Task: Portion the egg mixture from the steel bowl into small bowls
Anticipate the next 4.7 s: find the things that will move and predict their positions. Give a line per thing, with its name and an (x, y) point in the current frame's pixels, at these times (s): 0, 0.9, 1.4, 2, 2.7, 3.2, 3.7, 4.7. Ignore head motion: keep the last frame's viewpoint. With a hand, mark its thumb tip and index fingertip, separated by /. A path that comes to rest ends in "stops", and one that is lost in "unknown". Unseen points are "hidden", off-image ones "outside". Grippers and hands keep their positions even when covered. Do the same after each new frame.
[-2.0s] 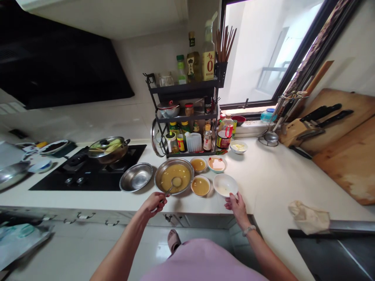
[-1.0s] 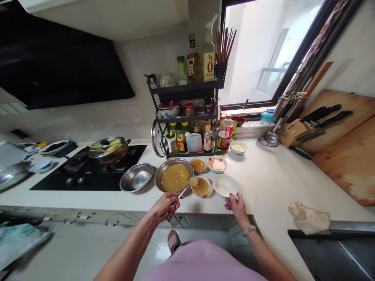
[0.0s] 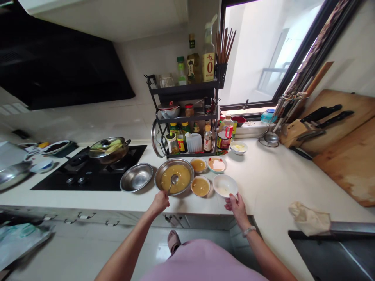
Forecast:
small steel ladle: (171, 186) (176, 184) (193, 187) (204, 187) (208, 185) (173, 180) (174, 188) (198, 187)
left hand: (169, 199)/(169, 200) (173, 193)/(173, 193) (187, 196)/(189, 195) (199, 198)/(202, 196) (199, 202)/(203, 197) (167, 196)/(172, 198) (172, 196)/(173, 197) (193, 197)/(194, 195)

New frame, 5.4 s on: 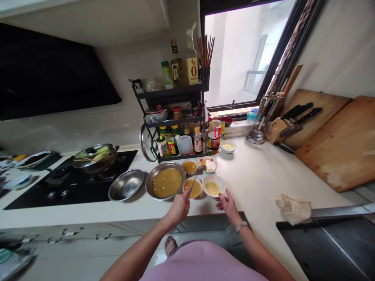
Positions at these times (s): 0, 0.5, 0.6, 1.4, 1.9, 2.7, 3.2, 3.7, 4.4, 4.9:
small steel ladle: (195, 179) (159, 189) (162, 186) (168, 186) (188, 186) (194, 179) (169, 187) (167, 186) (168, 180) (167, 191)
left hand: (188, 199)/(193, 194) (155, 202)/(158, 204) (160, 200)/(159, 203) (163, 195)/(165, 194) (183, 197)/(184, 196) (188, 200)/(192, 196) (169, 196)/(168, 199) (164, 194)/(165, 192) (166, 191)/(167, 192) (162, 199)/(161, 201)

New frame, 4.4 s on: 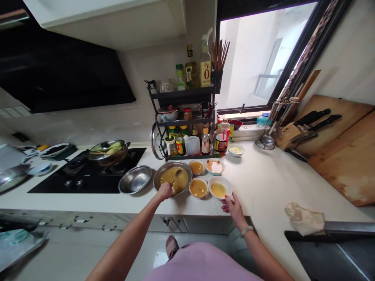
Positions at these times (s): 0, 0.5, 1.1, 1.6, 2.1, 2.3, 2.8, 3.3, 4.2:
small steel ladle: (175, 178) (174, 188) (173, 185) (201, 188) (207, 184) (189, 175) (159, 184) (169, 184) (196, 187)
left hand: (172, 189)/(173, 189) (169, 195)/(167, 198) (169, 193)/(169, 193) (196, 197)/(198, 198) (199, 204)/(203, 197) (183, 195)/(187, 193) (160, 196)/(160, 194) (169, 190)/(167, 191) (189, 196)/(191, 195)

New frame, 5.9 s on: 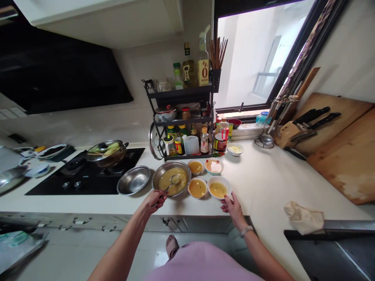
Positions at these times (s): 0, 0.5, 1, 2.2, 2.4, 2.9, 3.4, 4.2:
small steel ladle: (170, 186) (175, 184) (201, 188) (162, 188) (167, 191) (169, 189) (169, 186) (175, 186)
left hand: (168, 192)/(167, 193) (171, 192)/(173, 192) (196, 198)/(198, 198) (160, 199)/(159, 202) (164, 197)/(165, 198) (167, 196)/(167, 196) (166, 196)/(166, 196) (170, 194)/(170, 195)

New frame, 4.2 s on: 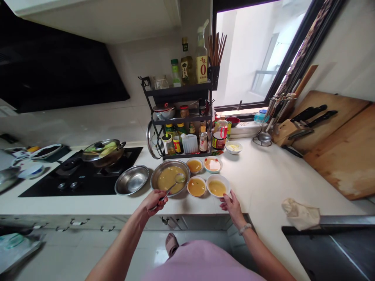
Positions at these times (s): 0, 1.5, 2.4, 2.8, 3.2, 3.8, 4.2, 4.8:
small steel ladle: (174, 185) (181, 177) (166, 189) (169, 186) (167, 183) (172, 182) (177, 183) (195, 188)
left hand: (169, 194)/(169, 194) (177, 192)/(181, 191) (165, 194)/(165, 196) (166, 192)/(164, 193) (165, 190)/(165, 191) (168, 190)/(169, 191) (173, 192)/(174, 192) (189, 198)/(192, 198)

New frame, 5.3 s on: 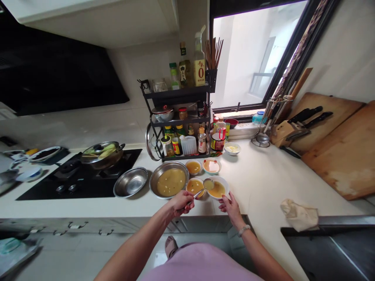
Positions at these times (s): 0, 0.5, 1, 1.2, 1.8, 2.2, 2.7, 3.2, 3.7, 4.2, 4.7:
small steel ladle: (201, 190) (205, 187) (175, 183) (167, 188) (171, 184) (172, 184) (193, 186) (205, 187) (172, 184) (166, 186) (155, 177)
left hand: (196, 199)/(199, 199) (198, 201)/(199, 203) (171, 194)/(173, 194) (165, 196)/(164, 200) (164, 192)/(167, 191) (167, 193)/(169, 191) (188, 196)/(190, 196) (199, 202)/(202, 205) (171, 195)/(169, 191) (155, 192)/(157, 188) (146, 183)/(149, 175)

